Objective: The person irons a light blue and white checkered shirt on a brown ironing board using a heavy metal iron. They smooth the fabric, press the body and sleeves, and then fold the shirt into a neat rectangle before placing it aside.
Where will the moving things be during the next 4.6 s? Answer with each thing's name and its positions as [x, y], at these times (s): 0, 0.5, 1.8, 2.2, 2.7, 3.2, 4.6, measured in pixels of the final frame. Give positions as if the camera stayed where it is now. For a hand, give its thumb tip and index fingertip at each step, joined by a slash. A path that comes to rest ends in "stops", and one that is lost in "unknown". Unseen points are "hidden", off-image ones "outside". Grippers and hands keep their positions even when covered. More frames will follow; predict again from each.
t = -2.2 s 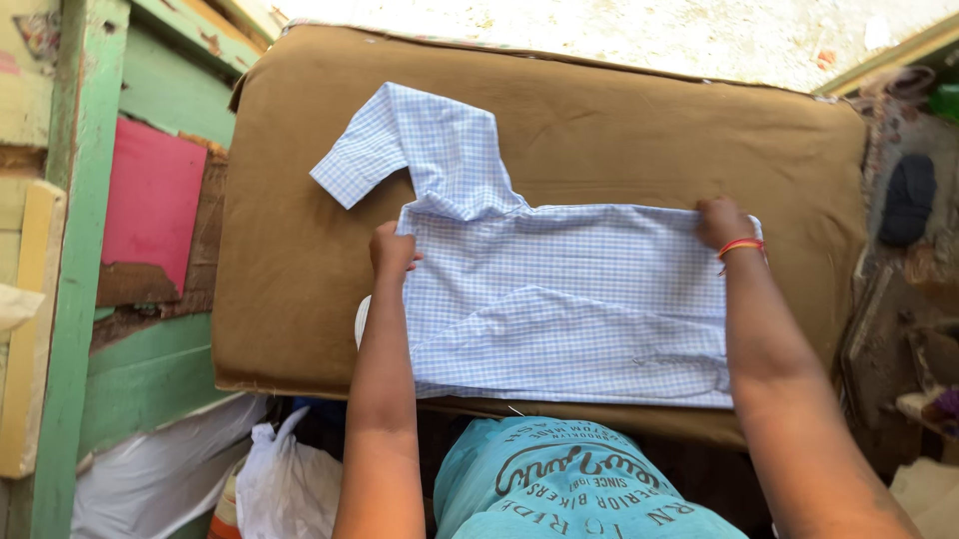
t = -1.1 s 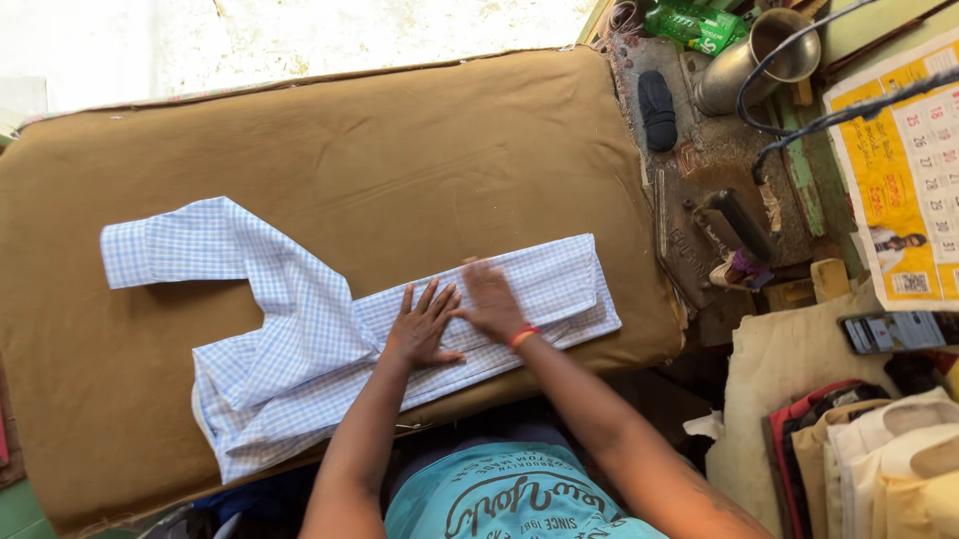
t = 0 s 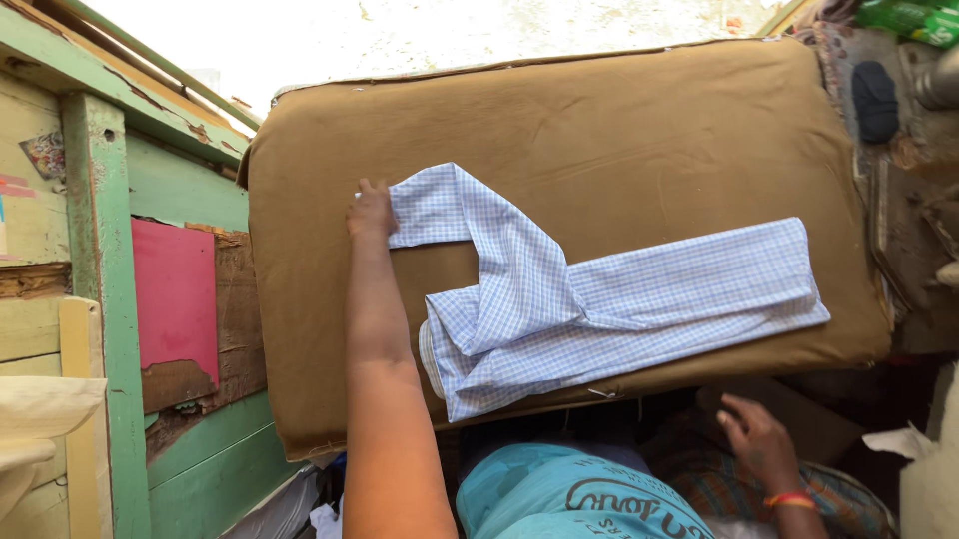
light blue checkered shirt: [584, 311] [638, 316] [635, 303] [610, 300] [607, 317] [609, 311] [616, 313]
left hand: [390, 215]/[381, 180] [630, 350]/[636, 356] [463, 258]/[448, 276] [520, 260]/[505, 268] [471, 288]/[473, 274] [611, 293]/[595, 256] [615, 302]/[596, 267]
right hand: [724, 413]/[729, 395] [728, 363]/[727, 349] [848, 248]/[861, 244] [596, 354]/[598, 361] [579, 376]/[577, 382] [615, 293]/[630, 250] [741, 275]/[745, 238]

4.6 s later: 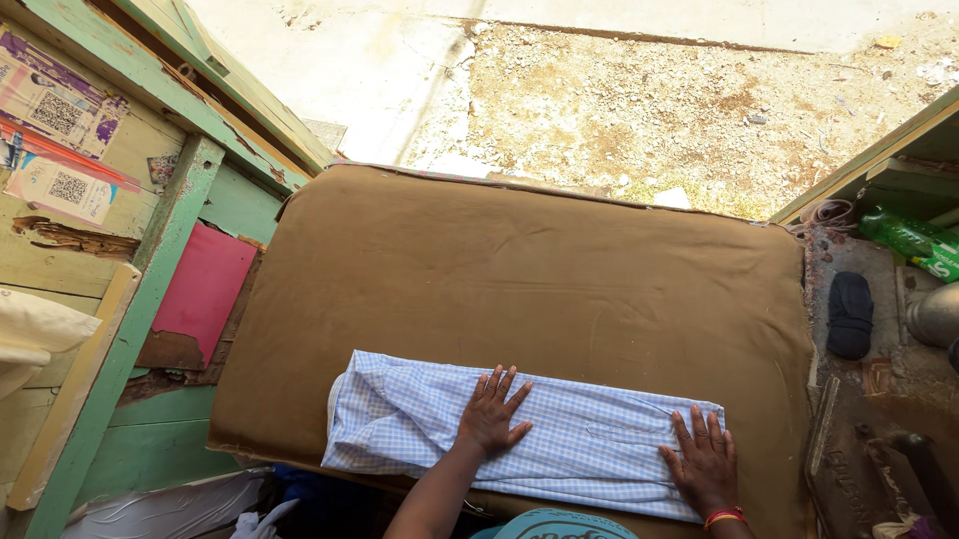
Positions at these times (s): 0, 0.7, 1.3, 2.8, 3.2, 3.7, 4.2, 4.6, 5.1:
light blue checkered shirt: [527, 434] [527, 433] [530, 434] [519, 438] [519, 426] [458, 397] [446, 400] [445, 406] [442, 412]
left hand: [531, 423]/[528, 382] [532, 423]/[528, 381] [533, 423]/[529, 381] [553, 455]/[549, 374] [551, 500]/[544, 415] [563, 478]/[546, 434] [546, 508]/[542, 484] [437, 394]/[418, 358] [409, 386]/[385, 355]
right hand: [659, 444]/[674, 407] [660, 445]/[675, 408] [662, 444]/[676, 407] [687, 450]/[690, 438] [629, 418]/[624, 386] [393, 344]/[385, 312] [508, 441]/[494, 405] [496, 442]/[483, 405] [519, 388]/[520, 372]

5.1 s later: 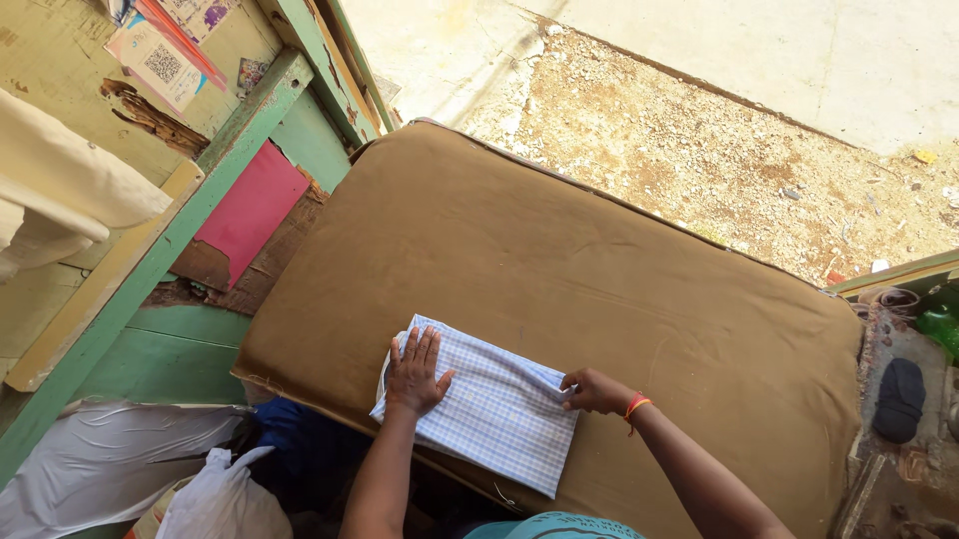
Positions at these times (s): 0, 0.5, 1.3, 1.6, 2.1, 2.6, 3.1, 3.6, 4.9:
light blue checkered shirt: [479, 404] [480, 399] [562, 371] [606, 397] [613, 406] [613, 411] [610, 414] [606, 397] [603, 371]
heavy metal iron: [904, 506] [904, 506] [904, 506] [904, 506] [904, 506] [904, 506] [904, 506] [904, 506] outside
left hand: [452, 371]/[434, 333] [452, 371]/[434, 335] [486, 338]/[499, 327] [525, 352]/[528, 350] [520, 330]/[509, 335] [563, 307]/[563, 301] [570, 305]/[569, 296] [556, 392]/[556, 395] [634, 534]/[633, 537]
right hand: [564, 399]/[564, 383] [579, 375]/[586, 374] [613, 481]/[619, 480] [690, 510]/[681, 505] [649, 513]/[661, 513] [649, 477]/[666, 482] [646, 482]/[666, 487] [648, 467]/[658, 468] [868, 529]/[872, 536]

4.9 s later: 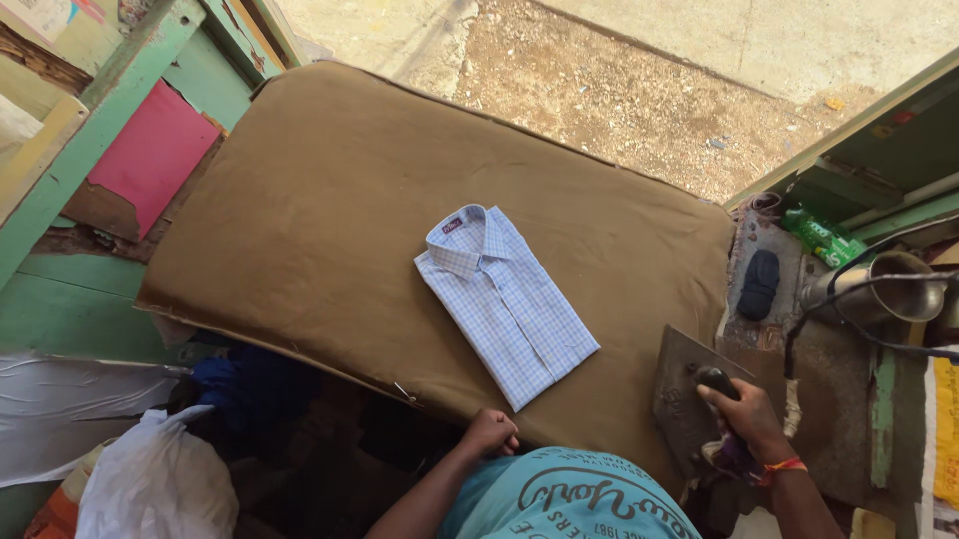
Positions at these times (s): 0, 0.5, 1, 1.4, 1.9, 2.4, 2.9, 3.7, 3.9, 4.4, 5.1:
light blue checkered shirt: [506, 305] [506, 305] [506, 305] [506, 305] [506, 305] [502, 304] [507, 310] [568, 426] outside outside outside
heavy metal iron: [707, 401] [510, 344] [530, 339] [608, 346] [752, 385] [833, 416] [795, 392] stops
left hand: [517, 427]/[518, 430] [446, 403]/[444, 414] [448, 386]/[444, 404] [497, 376]/[500, 371] [510, 388]/[502, 378] [528, 396]/[523, 412] [521, 393]/[529, 413] [538, 349]/[548, 357] [613, 451]/[620, 461] outside [609, 459]/[610, 469]
right hand: [700, 389]/[708, 397] [523, 322]/[539, 306] [538, 315]/[547, 284] [591, 311]/[588, 281] [738, 348]/[740, 322] [780, 367]/[788, 357] [553, 363]/[547, 361] [572, 516]/[571, 507] outside outside outside

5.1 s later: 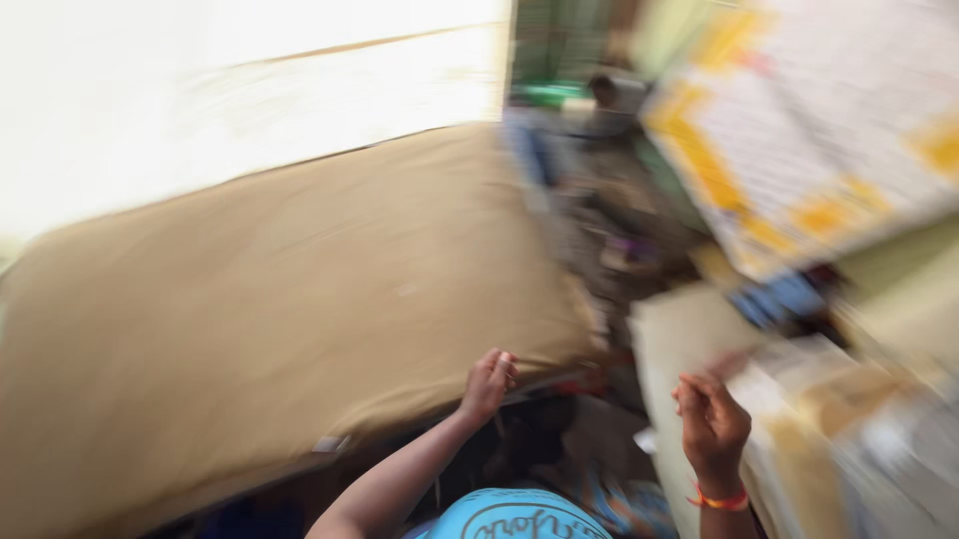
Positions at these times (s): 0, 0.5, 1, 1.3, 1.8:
left hand: [505, 356]/[514, 363] outside outside outside [381, 476]/[384, 476]
right hand: [682, 388]/[681, 377] [274, 527]/[255, 521] [330, 485]/[318, 483] [211, 378]/[156, 365] [191, 421]/[141, 339]

